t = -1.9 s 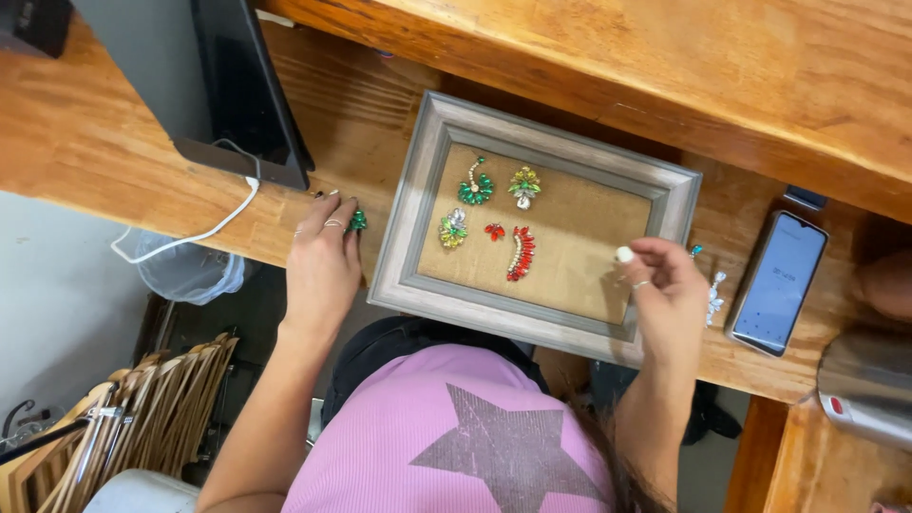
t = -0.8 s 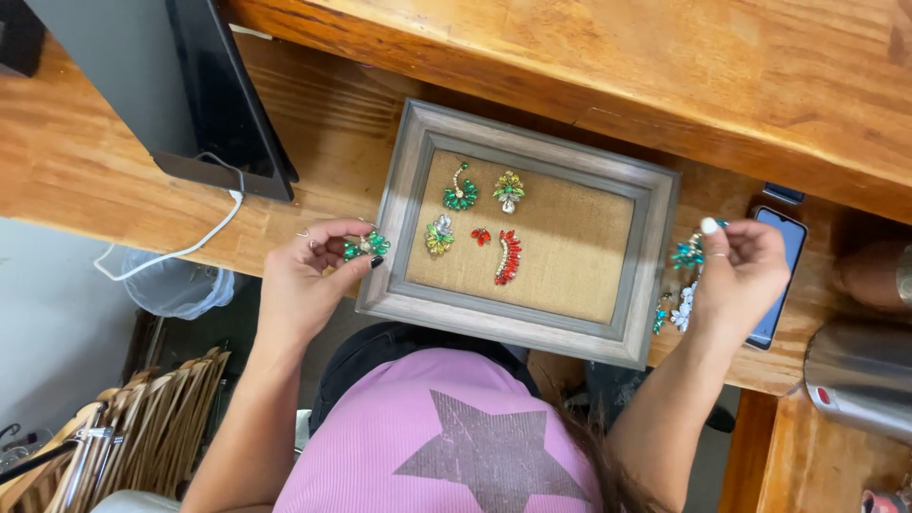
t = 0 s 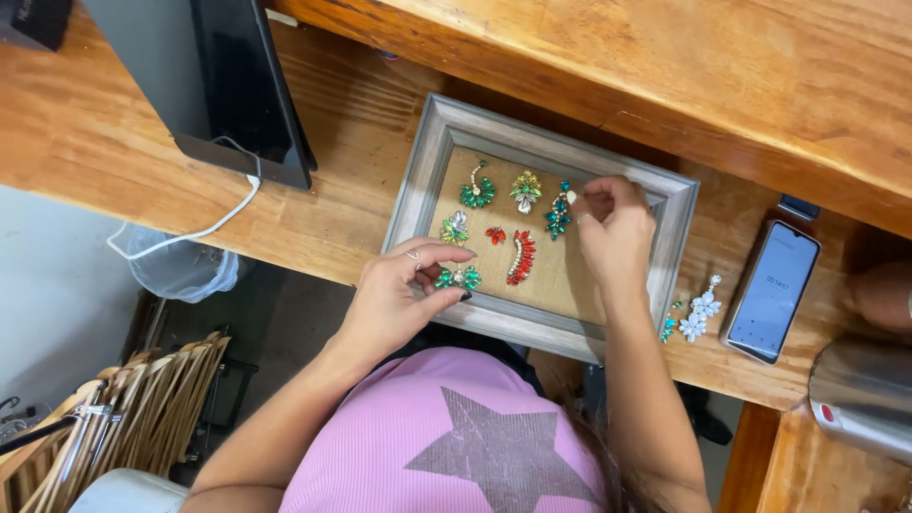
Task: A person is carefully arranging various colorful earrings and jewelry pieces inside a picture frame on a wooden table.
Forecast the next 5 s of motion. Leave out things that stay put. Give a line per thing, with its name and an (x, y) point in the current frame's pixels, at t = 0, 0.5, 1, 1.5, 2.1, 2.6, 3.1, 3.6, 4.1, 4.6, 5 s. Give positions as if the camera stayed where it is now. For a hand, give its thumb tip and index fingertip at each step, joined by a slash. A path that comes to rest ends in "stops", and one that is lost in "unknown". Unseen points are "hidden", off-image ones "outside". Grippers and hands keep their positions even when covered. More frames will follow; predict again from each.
green fan-shaped earring: (457, 279) (500, 297) (548, 277) (550, 284) stops
teal drop earring: (668, 325) (668, 325) (668, 325) (670, 322) (671, 319) (607, 310) (594, 287) stops
clear crystal flower earring: (707, 302) (707, 302) (707, 302) (707, 302) (707, 302) (707, 302) (702, 294) (699, 288) (640, 252) (591, 230) (596, 227)
left hand: (462, 293)/(468, 254) (507, 313)/(524, 259) (474, 308)/(492, 256) (450, 284)/(460, 243) (450, 281)/(457, 245) (451, 292)/(457, 256) (447, 290)/(452, 252) (457, 280)/(468, 255) (459, 266)/(458, 237) (460, 267)/(462, 230) (459, 267)/(456, 228)
right hand: (576, 204)/(586, 195) (509, 293)/(513, 278) (564, 274)/(559, 263) (647, 288)/(657, 274) (679, 304)/(686, 297) (620, 296)/(624, 288) (653, 271)/(664, 264) (701, 283)/(711, 285) (653, 228)/(669, 221) (593, 213)/(601, 205) (714, 257)/(725, 250)

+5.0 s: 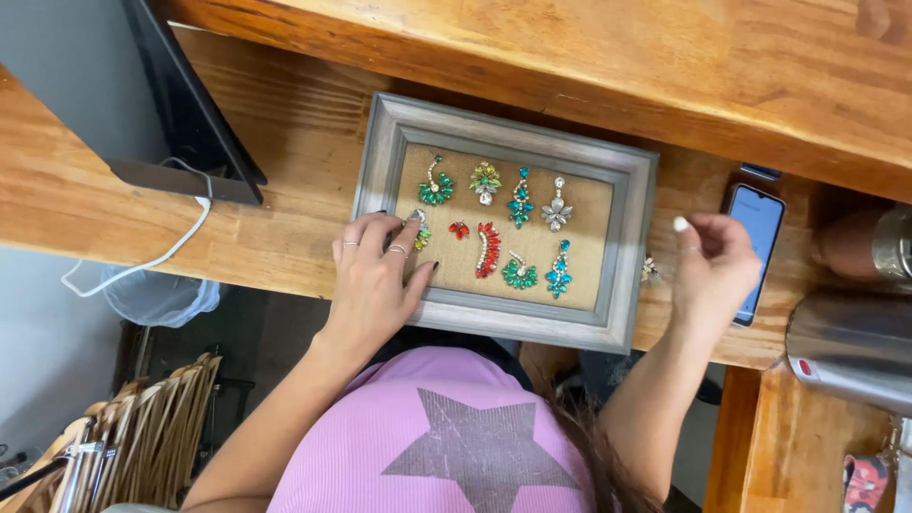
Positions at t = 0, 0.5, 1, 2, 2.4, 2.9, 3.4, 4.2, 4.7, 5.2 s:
clear crystal flower earring: (648, 268) (657, 268) (691, 267) (523, 286) (612, 235) (596, 220) (583, 209) stops
tiny green stud earring: hidden hidden hidden (648, 281) (648, 281) hidden hidden (536, 240) stops
left hand: (427, 264)/(418, 225) (426, 274)/(423, 224) (425, 269)/(424, 232) (513, 280)/(510, 261) (602, 219)/(608, 225) (590, 192)/(592, 187) (541, 202)/(538, 178) (396, 248)/(392, 224) (416, 229)/(412, 207) (402, 239)/(410, 209)
right hand: (680, 225)/(690, 216) (644, 277)/(658, 269) (681, 265)/(698, 253) (532, 306)/(529, 279) (690, 274)/(695, 271) (641, 281)/(651, 269) (665, 272)/(677, 271) (546, 246)/(551, 229) (593, 263)/(599, 265) (593, 265)/(600, 268)

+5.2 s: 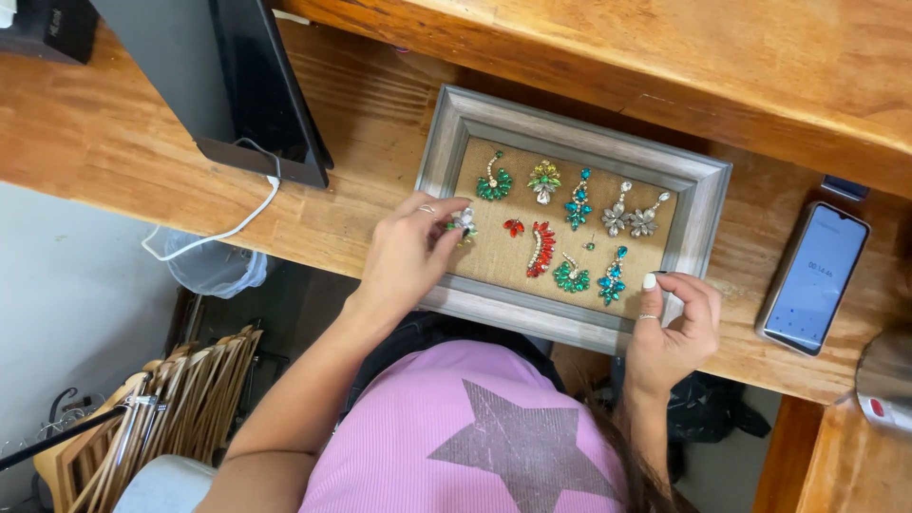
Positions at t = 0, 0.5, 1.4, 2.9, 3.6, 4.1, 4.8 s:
yellow-green crystal earring: (463, 224) (379, 201) (386, 200) stops
small red earring: (513, 227) (513, 227) hidden hidden (517, 231) (388, 244) (389, 240)
curved red crystal ear cuff: (542, 248) (542, 248) (542, 248) (564, 283) (739, 218) (737, 226) (737, 226)
teal drop earring: (613, 278) (613, 278) (619, 272) (712, 292) stops
left hand: (457, 233)/(469, 205) (364, 204)/(367, 178) (528, 240)/(539, 221) (567, 273)/(563, 259) (517, 238)/(518, 231) (389, 252)/(390, 238) (382, 256)/(386, 230)
right hand: (651, 276)/(658, 279) (654, 273)/(660, 279) (616, 259)/(629, 261) (567, 290)/(574, 280) (754, 235)/(754, 231) (633, 269)/(640, 259) (567, 281)/(586, 275)

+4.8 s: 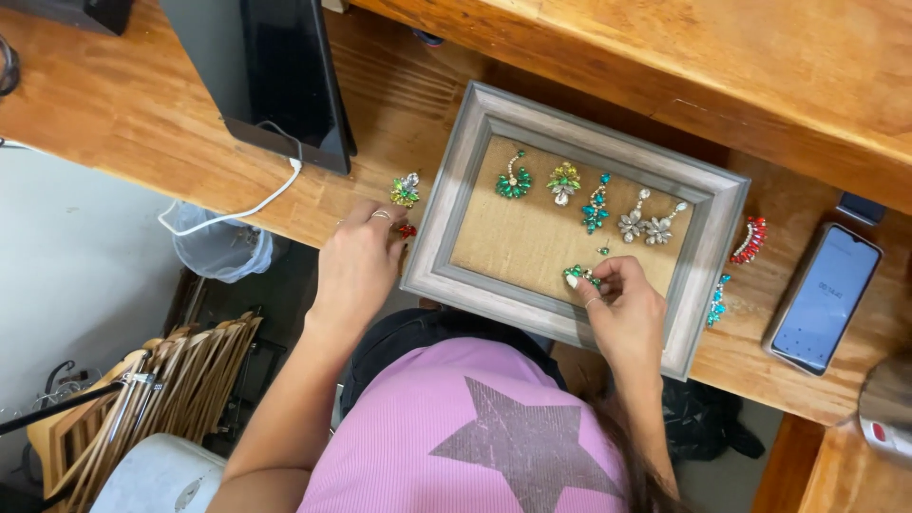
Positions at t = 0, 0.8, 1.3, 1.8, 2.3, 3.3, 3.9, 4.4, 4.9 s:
green fan-shaped earring: (513, 181) (513, 181) (513, 181) (510, 191) (413, 128) (419, 134) stops
green fan-shaped earring: (579, 278) (751, 302) (742, 281) stops
yellow-green crystal earring: (564, 182) (564, 182) (564, 182) (564, 182) (564, 182) (569, 187) (557, 201) (388, 218) (389, 215)
left hand: (396, 245)/(402, 221) (466, 232)/(474, 197) (503, 210)/(522, 171) (509, 210)/(508, 182) (423, 134)/(412, 107) (560, 215)/(561, 184) (543, 217)/(568, 169) (386, 234)/(381, 189) (397, 235)/(383, 182)
right hand: (578, 283)/(598, 279) (771, 312)/(774, 298) (752, 297)/(763, 287) (704, 289)/(714, 284) (664, 283)/(669, 278) (642, 277)/(642, 275) (637, 271)/(640, 261) (594, 204)/(602, 173) (600, 185)/(620, 166)

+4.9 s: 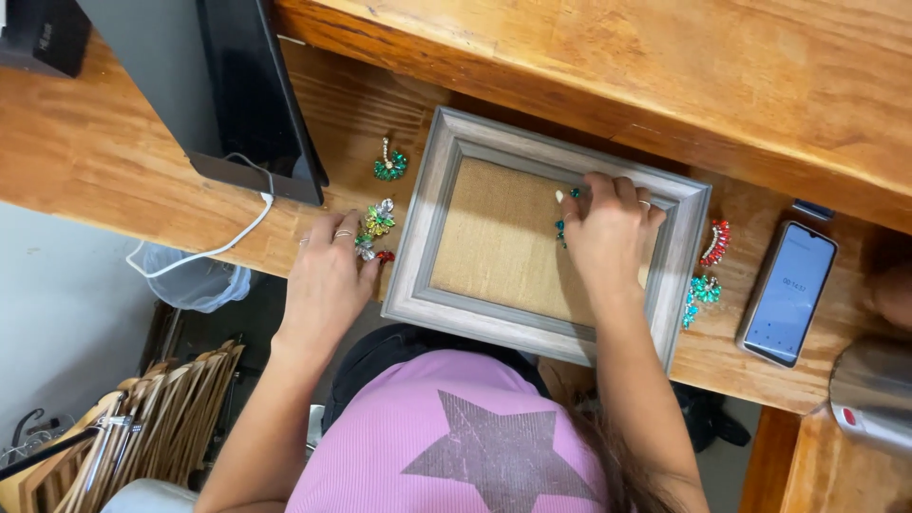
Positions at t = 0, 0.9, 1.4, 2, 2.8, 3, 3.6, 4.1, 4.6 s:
teal drop earring: (566, 217) (707, 273) (701, 252) stops
clear crystal flower earring: (600, 235) (600, 235) (600, 235) (600, 235) (600, 235) (600, 235) (598, 232) (612, 249) (717, 276)
clear crystal flower earring: (630, 240) (630, 240) (630, 240) (631, 247) (702, 342) stops
tiny green stud earring: (576, 265) (576, 265) (576, 265) (576, 265) hidden hidden hidden (440, 248) hidden
left hand: (374, 265)/(356, 213) (431, 260)/(431, 229) (454, 292)/(450, 264) (485, 284)/(502, 248) (566, 272)/(565, 272) (565, 265)/(569, 268) (495, 287)/(501, 287) (427, 260)/(443, 254) (454, 266)/(464, 256)
right hand: (570, 201)/(588, 183) (740, 238)/(745, 227) (725, 227)/(721, 217) (636, 222)/(645, 214) (696, 322)/(707, 316) (695, 312)/(712, 306) (609, 216)/(619, 197) (624, 236)/(627, 221) (748, 262)/(751, 256)

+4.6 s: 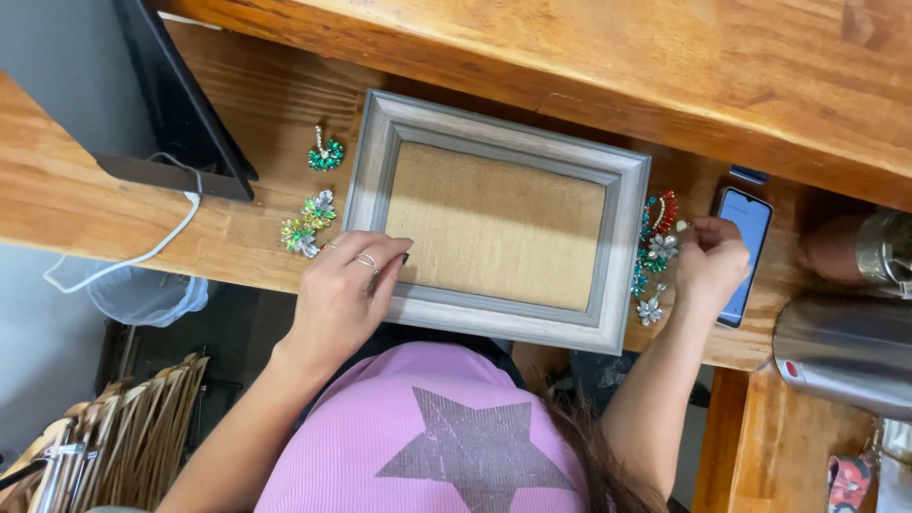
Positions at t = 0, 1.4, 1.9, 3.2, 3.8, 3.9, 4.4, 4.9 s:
yellow-green crystal earring: (319, 209) (319, 209) (319, 209) (317, 214) (324, 211) (343, 218) (430, 249) (424, 250)
clear crystal flower earring: (664, 247) (651, 256) (655, 257) (575, 258) (463, 241) stops
left hand: (395, 256)/(405, 244) (414, 218)/(418, 214) (404, 215)/(408, 210) (320, 228)/(302, 200) (323, 218)/(313, 189) (338, 221)/(327, 187) (415, 251)/(417, 220) (407, 250)/(415, 232)
right hand: (693, 231)/(694, 225) (552, 271)/(553, 271) (661, 265)/(665, 263) (596, 233)/(603, 230) (474, 220)/(480, 223) (472, 221)/(480, 226) (494, 229)/(508, 220) (576, 255)/(584, 249)

